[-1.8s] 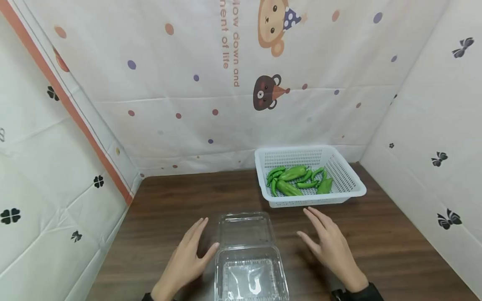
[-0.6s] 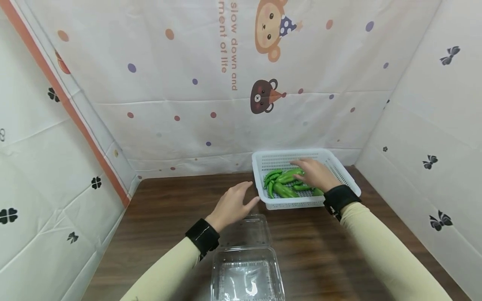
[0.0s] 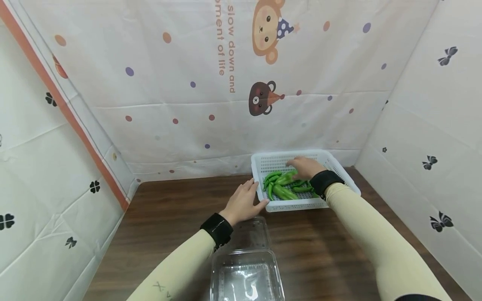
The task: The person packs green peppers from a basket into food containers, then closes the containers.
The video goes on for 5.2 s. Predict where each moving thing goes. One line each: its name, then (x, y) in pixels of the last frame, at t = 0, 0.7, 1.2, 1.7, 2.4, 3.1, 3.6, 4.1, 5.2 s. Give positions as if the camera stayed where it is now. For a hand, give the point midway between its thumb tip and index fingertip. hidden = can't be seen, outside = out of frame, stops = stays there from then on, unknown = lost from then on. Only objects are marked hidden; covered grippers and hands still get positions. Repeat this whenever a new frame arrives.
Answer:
large green pepper: (287, 178) (287, 178) (283, 179) (283, 179) (284, 180) (283, 172) (285, 169) (282, 174) (274, 181)
right hand: (292, 174) (286, 178) (292, 179) (290, 180) (291, 181) (290, 175) (291, 171) (286, 174) (278, 182)

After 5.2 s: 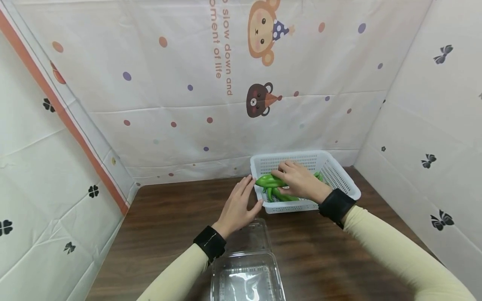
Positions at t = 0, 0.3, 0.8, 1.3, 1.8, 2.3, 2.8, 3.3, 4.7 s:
large green pepper: (271, 181) (269, 184) (264, 192) (261, 199) (256, 208) (251, 216) (246, 226) (245, 232) (235, 257)
left hand: (260, 191) (258, 192) (253, 198) (249, 205) (246, 215) (238, 225) (233, 237) (229, 251) (222, 278)
right hand: (277, 183) (274, 185) (269, 192) (266, 200) (261, 210) (257, 218) (253, 228) (251, 234) (239, 261)

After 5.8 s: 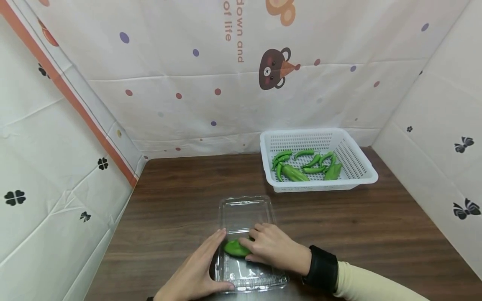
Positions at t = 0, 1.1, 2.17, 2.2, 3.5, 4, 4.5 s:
large green pepper: (240, 248) (237, 249) (236, 251) (236, 250) (248, 254) stops
left hand: (232, 261) (231, 262) (231, 263) (231, 263) (259, 216) (265, 194) (273, 184)
right hand: (245, 254) (241, 258) (244, 258) (244, 258) (261, 212) (278, 183) (292, 164)

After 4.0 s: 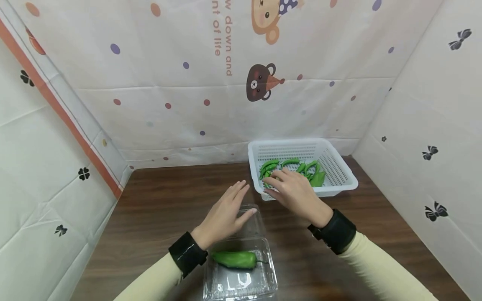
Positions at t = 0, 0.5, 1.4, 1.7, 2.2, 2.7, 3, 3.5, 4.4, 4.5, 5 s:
left hand: (253, 200) (261, 190) (267, 183) (267, 182) (267, 182) (266, 183) stops
right hand: (266, 189) (278, 171) (289, 164) (290, 164) (293, 165) stops

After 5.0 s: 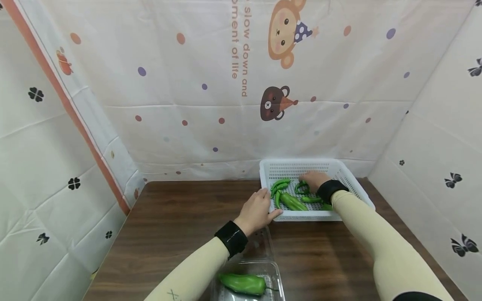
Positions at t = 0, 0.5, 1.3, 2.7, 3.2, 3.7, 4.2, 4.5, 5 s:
pair of thin green peppers: (302, 186) (303, 188) (302, 187) (303, 179) (298, 187) (297, 192) (294, 200) (290, 207) (280, 219)
left hand: (277, 204) (277, 205) (277, 205) (286, 203) (286, 212) (284, 220) (280, 229) (273, 238) (259, 252)
right hand: (308, 186) (307, 189) (306, 191) (303, 183) (297, 189) (297, 193) (292, 201) (288, 208) (280, 220)

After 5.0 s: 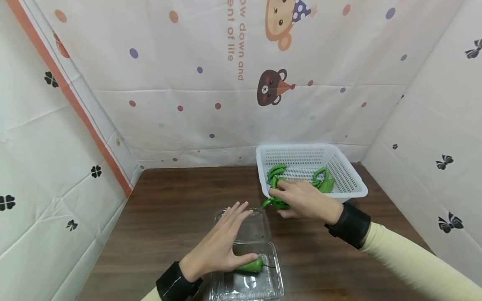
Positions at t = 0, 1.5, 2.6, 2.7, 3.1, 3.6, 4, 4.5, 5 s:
pair of thin green peppers: (277, 203) (254, 236) (237, 259) (237, 259) (231, 261) (230, 269) (229, 273) (238, 283) (238, 283)
left hand: (257, 235) (232, 261) (228, 273) stops
right hand: (277, 205) (256, 241) (243, 264) (242, 265) (238, 267) (234, 273) (233, 273) (241, 274) (241, 272)

